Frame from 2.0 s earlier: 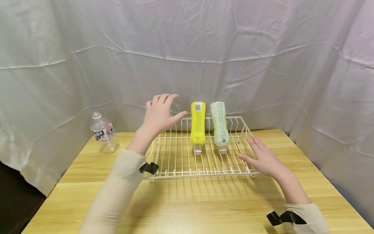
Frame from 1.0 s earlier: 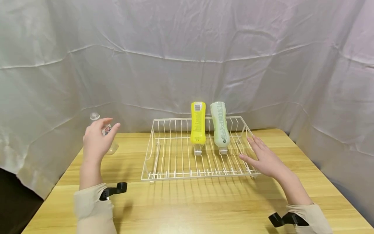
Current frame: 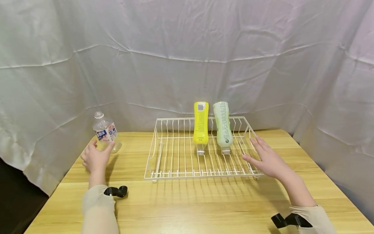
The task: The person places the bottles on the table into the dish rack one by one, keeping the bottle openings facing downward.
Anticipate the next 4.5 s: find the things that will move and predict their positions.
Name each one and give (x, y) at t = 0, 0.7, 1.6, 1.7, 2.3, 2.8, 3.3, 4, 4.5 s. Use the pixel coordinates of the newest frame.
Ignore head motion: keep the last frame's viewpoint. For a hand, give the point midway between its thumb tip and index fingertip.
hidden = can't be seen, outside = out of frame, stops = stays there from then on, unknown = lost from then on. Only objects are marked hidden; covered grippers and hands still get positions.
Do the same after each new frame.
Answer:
clear bottle with blue and white label: (106, 133) (106, 132) (105, 129) (104, 127) (108, 115) (124, 110) (149, 113) (182, 127) (199, 139)
left hand: (105, 141) (110, 142) (106, 138) (106, 137) (106, 124) (117, 118) (137, 119) (165, 128) (181, 139)

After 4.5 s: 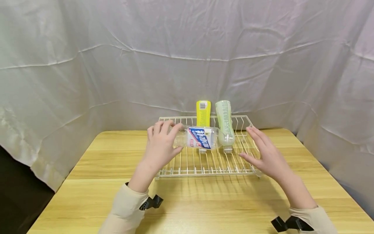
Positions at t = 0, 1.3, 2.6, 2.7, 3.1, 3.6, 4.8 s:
clear bottle with blue and white label: (202, 138) (220, 150) (222, 147) (221, 146) (219, 148) (211, 148) (172, 132)
left hand: (184, 137) (200, 146) (193, 141) (193, 142) (192, 143) (191, 143) (165, 125)
right hand: (244, 142) (234, 152) (238, 151) (238, 151) (235, 153) (231, 154) (250, 143)

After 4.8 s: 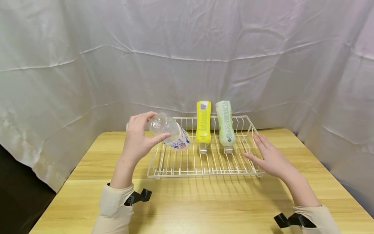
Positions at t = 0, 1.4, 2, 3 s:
clear bottle with blue and white label: (172, 133) (173, 131) (176, 130) (179, 129)
left hand: (165, 126) (174, 114) (178, 112) (181, 108)

